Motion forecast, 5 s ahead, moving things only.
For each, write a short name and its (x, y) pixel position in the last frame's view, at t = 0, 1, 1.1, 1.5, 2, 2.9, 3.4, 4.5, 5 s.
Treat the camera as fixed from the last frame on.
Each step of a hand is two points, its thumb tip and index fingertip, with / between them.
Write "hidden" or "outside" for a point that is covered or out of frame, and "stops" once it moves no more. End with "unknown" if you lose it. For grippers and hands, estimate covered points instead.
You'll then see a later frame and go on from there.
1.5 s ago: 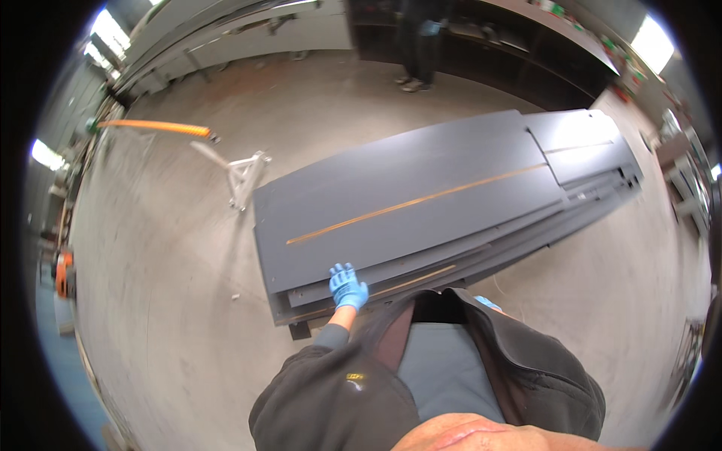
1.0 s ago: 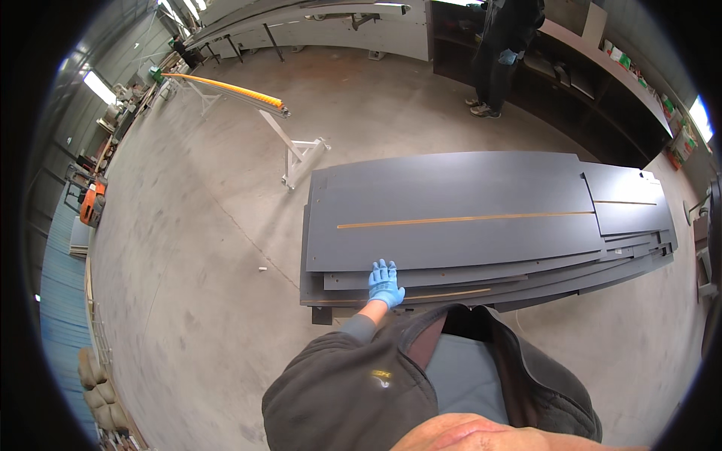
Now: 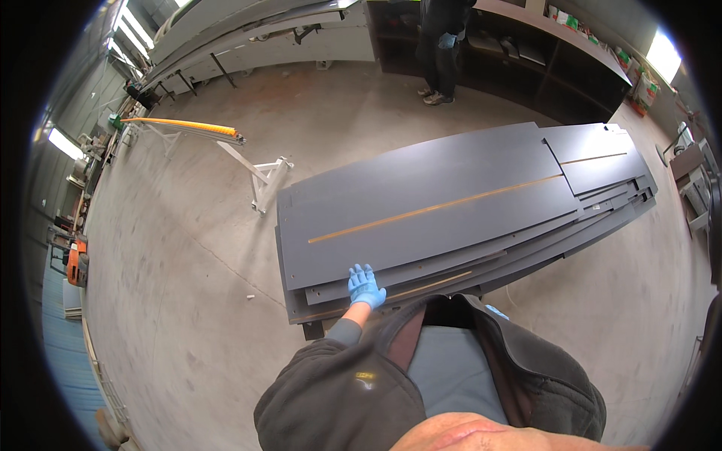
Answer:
air blow gun with hose: hidden (472, 309) (472, 309) (470, 309) (471, 310) (487, 221) (486, 240) (477, 250) (496, 95)
gray panel with yellow tape and white label: hidden hidden hidden hidden hidden hidden hidden (414, 184) (403, 220)
long gray panel with groove: (431, 198) (431, 198) (431, 198) (431, 198) (431, 198) (432, 204) (432, 216) (541, 184) (541, 184)
left hand: (384, 291)/(365, 265) (382, 292)/(363, 265) (381, 292)/(363, 265) (377, 292)/(360, 264) (377, 292)/(361, 265) (396, 282)/(377, 252) unknown
right hand: (467, 312)/(475, 314) (470, 318)/(476, 319) (470, 318)/(476, 320) (468, 319)/(472, 321) (469, 318)/(473, 321) (486, 228)/(493, 223) (484, 250)/(495, 236) (473, 257)/(475, 256) (486, 95)/(485, 101)

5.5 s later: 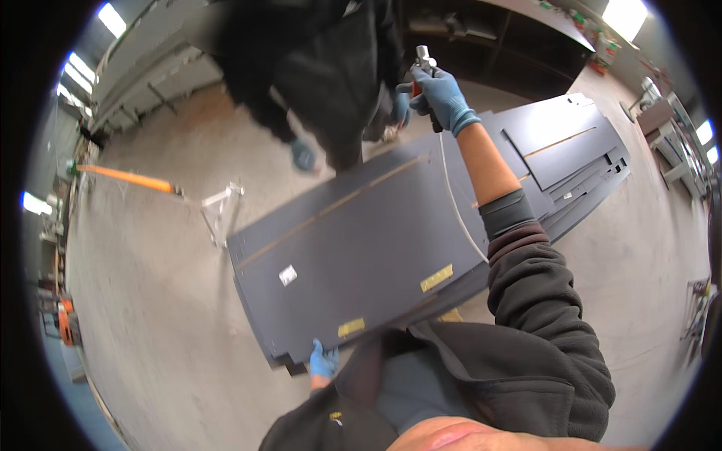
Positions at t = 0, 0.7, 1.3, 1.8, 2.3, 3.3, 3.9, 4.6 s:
air blow gun with hose: (424, 68) (400, 230) (319, 237) (350, 218) (356, 214) (360, 233) (395, 184) (419, 164)
gray panel with yellow tape and white label: (361, 255) (370, 266) (365, 269) (364, 267) (363, 265) (362, 266) (363, 270) (365, 272)
left hand: (316, 338)/(323, 335) (327, 350)/(336, 345) (329, 349)/(337, 345) (331, 348)/(339, 345) (330, 348)/(338, 344) (330, 348)/(340, 345) (333, 348)/(322, 356) (356, 236)/(330, 218)
right hand: (412, 67)/(411, 79) (395, 236)/(400, 242) (322, 241)/(321, 239) (350, 225)/(358, 223) (363, 224)/(364, 222) (371, 241)/(362, 222) (396, 192)/(402, 194) (419, 162)/(422, 160)

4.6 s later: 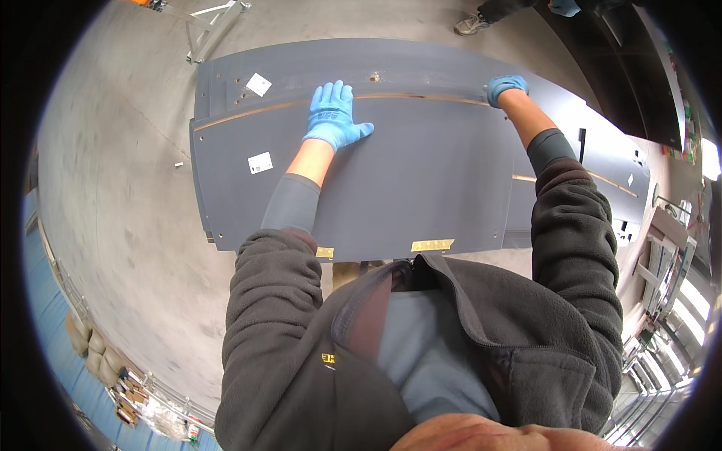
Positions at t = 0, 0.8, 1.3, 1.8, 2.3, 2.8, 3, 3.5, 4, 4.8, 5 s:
air blow gun with hose: (491, 90) (310, 78) (282, 78) (517, 77) (294, 77) (335, 63) (493, 88) (520, 170) (519, 167) (531, 165) (523, 161)
gray panel with yellow tape and white label: (367, 167) (367, 167) (367, 167) (367, 167) (367, 167) (367, 167) (367, 167) (367, 167) (353, 166) (363, 152) (361, 142)
left hand: (368, 127)/(345, 87) (373, 123)/(350, 83) (374, 115)/(356, 87) (372, 129)/(351, 89) (370, 127)/(350, 89) (371, 126)/(350, 82) (370, 128)/(349, 86) (235, 165)/(209, 179) (210, 210)/(208, 224) (228, 204)/(201, 197) (310, 233)/(281, 206)
right hand: (494, 90)/(496, 88) (319, 76)/(328, 74) (288, 78)/(292, 73) (522, 87)/(522, 81) (301, 93)/(314, 90) (339, 75)/(351, 81) (477, 92)/(480, 101) (508, 167)/(509, 173) (509, 162)/(505, 170) (519, 161)/(517, 168) (510, 161)/(513, 169)

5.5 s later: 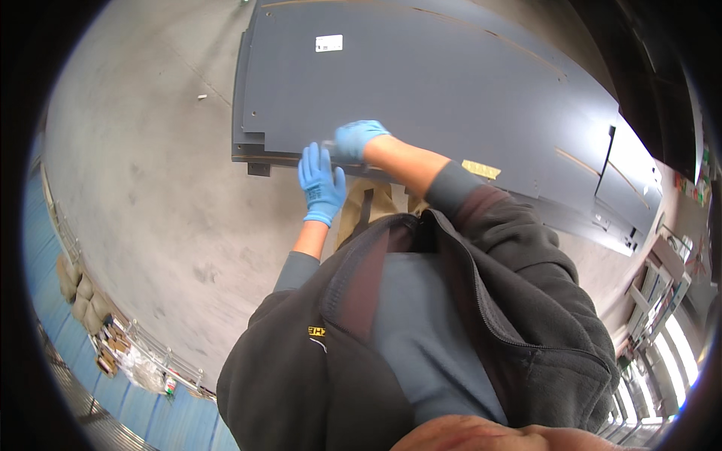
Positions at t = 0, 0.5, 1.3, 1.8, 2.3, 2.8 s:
air blow gun with hose: (333, 147) (539, 232) (386, 152) (312, 52) (524, 151) (489, 215)
left hand: (341, 170)/(323, 144) (333, 155)/(317, 129) (336, 152)/(319, 127) (338, 152)/(320, 127) (334, 157)/(316, 126) (450, 167)/(451, 127)
right hand: (348, 151)/(356, 153) (531, 232)/(536, 232) (388, 158)/(399, 156) (307, 59)/(322, 56) (517, 151)/(522, 150) (487, 220)/(482, 225)

